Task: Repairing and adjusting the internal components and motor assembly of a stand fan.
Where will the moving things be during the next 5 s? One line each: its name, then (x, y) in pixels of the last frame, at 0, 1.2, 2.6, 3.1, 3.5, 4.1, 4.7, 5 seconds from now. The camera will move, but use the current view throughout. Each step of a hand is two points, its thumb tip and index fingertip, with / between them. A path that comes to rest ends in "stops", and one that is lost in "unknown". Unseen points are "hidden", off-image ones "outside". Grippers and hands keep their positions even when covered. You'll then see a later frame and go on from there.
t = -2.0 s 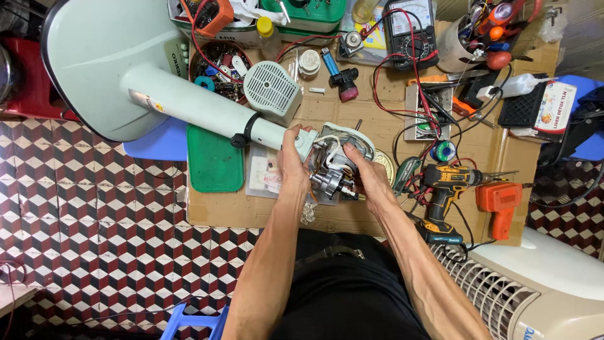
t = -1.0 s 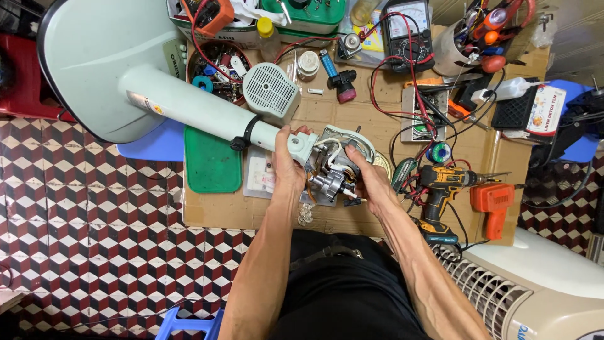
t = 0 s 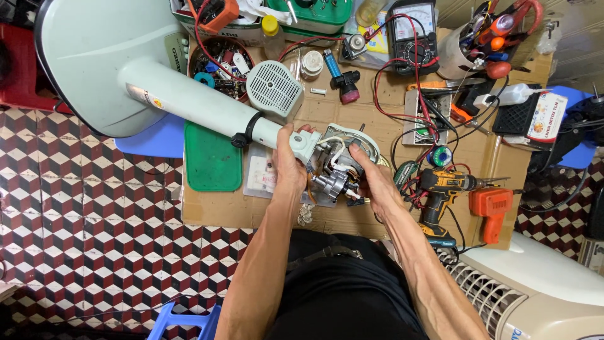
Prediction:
pale green stand fan: (202, 107) (202, 101) (217, 93) (214, 97) (210, 100) (210, 103) stops
left hand: (289, 125)/(294, 125) (287, 121)/(293, 126) (293, 109)/(299, 124) (296, 112)/(301, 126) (295, 115)/(299, 129) (298, 121)/(298, 131) stops

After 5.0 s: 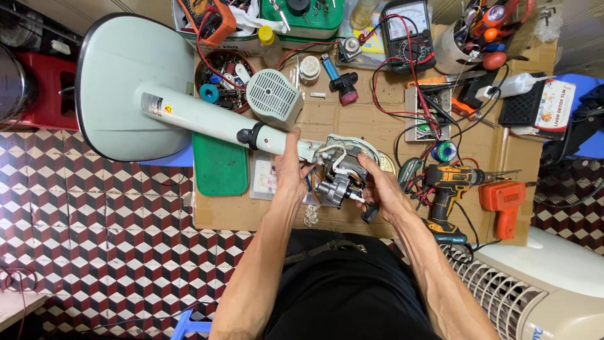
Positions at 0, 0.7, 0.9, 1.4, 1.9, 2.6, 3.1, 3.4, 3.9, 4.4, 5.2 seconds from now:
pale green stand fan: (210, 120) (208, 126) (209, 122) (210, 125) (211, 124) (200, 129) (208, 121) (224, 121) (225, 125) (223, 123) (202, 132)
orange and black cordless drill: (446, 189) (446, 189) (446, 189) (446, 189) (446, 189) (446, 189) (446, 189) (446, 189) (467, 190) (466, 191) (434, 206)
left hand: (296, 131)/(301, 138) (295, 135)/(304, 143) (295, 134)/(302, 141) (297, 136)/(304, 141) (291, 138)/(299, 139) (275, 158)/(290, 142) (282, 153)/(290, 145) (295, 150)/(296, 151) (297, 155)/(297, 153) (298, 159)/(299, 154) (278, 162)/(281, 154)
right hand: (364, 156)/(356, 179) (365, 154)/(363, 182) (364, 155)/(362, 183) (365, 155)/(359, 181) (353, 174)/(354, 169) (351, 177)/(348, 173) (349, 184)/(348, 174) (358, 188)/(358, 171) (472, 203)/(496, 202) (450, 201)/(491, 197) (397, 220)/(398, 214)

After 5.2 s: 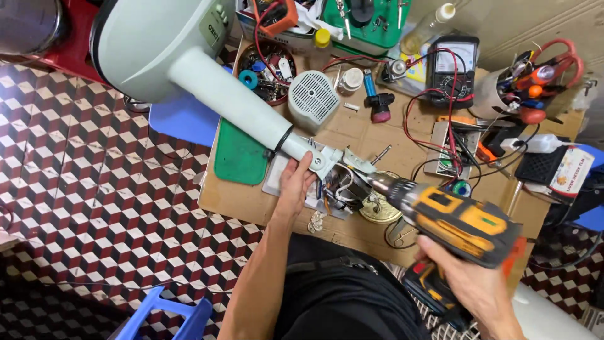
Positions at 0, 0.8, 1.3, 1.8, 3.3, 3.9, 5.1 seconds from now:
orange and black cordless drill: (453, 236) (386, 189) (374, 176) (376, 175) (369, 170) (368, 173) (499, 221)
right hand: (424, 240)/(425, 234) (357, 198)/(360, 178) (362, 200)/(365, 176) (357, 201)/(362, 182) (339, 198)/(347, 178) (339, 203)/(336, 173) (448, 228)/(451, 211)

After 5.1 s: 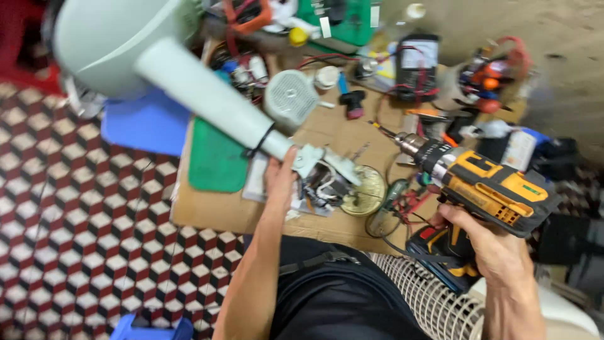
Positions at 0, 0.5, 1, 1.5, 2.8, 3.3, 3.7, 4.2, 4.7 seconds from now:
pale green stand fan: (217, 102) (250, 102) (251, 101) (246, 101) (243, 104) (242, 105) (243, 102) (247, 105) (249, 97)
orange and black cordless drill: (481, 200) (490, 240) (466, 206) (452, 211) stops
orange screwdriver with purple cap: (493, 71) (493, 71) (493, 71) (504, 79) (551, 80) (509, 74) stops
left hand: (293, 151)/(292, 147) (312, 152)/(312, 147) (310, 153)/(309, 149) (307, 153)/(306, 150) (307, 155)/(305, 153) (306, 156)/(306, 154) (307, 155)/(306, 152) (306, 159)/(306, 156) (304, 155)/(301, 150)
right hand: (438, 210)/(439, 194) (485, 230)/(487, 220) (471, 210)/(464, 220) (536, 74)/(552, 62) outside/(603, 68) (566, 92)/(553, 102) (528, 110)/(532, 106) (503, 118)/(512, 99) (498, 180)/(488, 177)

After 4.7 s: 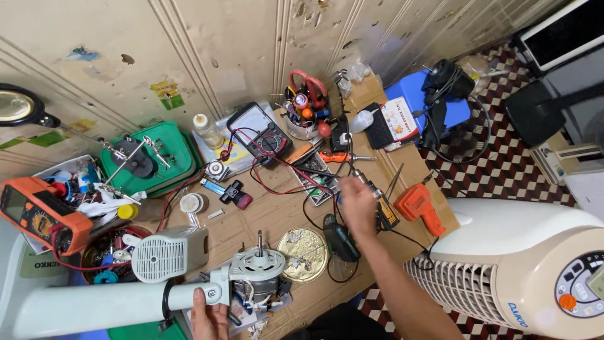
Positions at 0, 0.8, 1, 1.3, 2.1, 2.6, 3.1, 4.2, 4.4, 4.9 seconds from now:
pale green stand fan: (106, 304) (90, 318) (90, 331) (88, 329) (87, 334) (95, 327) (98, 317) (94, 311) (92, 318) (108, 322)
orange-handled screwdriver: (338, 158) (295, 227) (279, 254) (247, 305) (217, 299) (202, 289) (194, 291) (196, 288) (195, 291) (198, 303)
left hand: (198, 293)/(199, 285) (185, 297)/(194, 293) (185, 303)/(192, 296) (184, 308)/(189, 295) (180, 314)/(187, 298) (177, 311)/(184, 296) (180, 302)/(187, 290) (174, 304)/(180, 293) (173, 305)/(167, 310) (175, 305)/(179, 298)

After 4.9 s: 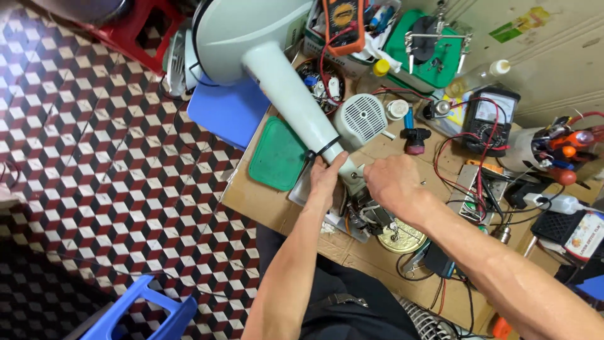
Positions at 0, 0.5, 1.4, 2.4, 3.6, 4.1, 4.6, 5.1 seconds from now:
pale green stand fan: (297, 106) (313, 94) (232, 79) (178, 12) (187, 44) (190, 47) (183, 40) (168, 33)
orange-handled screwdriver: (365, 174) (459, 174) hidden (416, 152) stops
left hand: (345, 154)/(335, 150) (360, 147)/(354, 144) (277, 100)/(293, 103) (188, 39)/(208, 51) (215, 67)/(199, 24) (219, 71)/(203, 30) (211, 67)/(191, 26) (191, 62)/(214, 77)
right hand: (374, 180)/(380, 182) (448, 183)/(465, 178) (358, 164)/(421, 116) outside (183, 28)/(197, 19) (185, 27)/(200, 20) (182, 20)/(189, 14) (174, 18)/(183, 12)

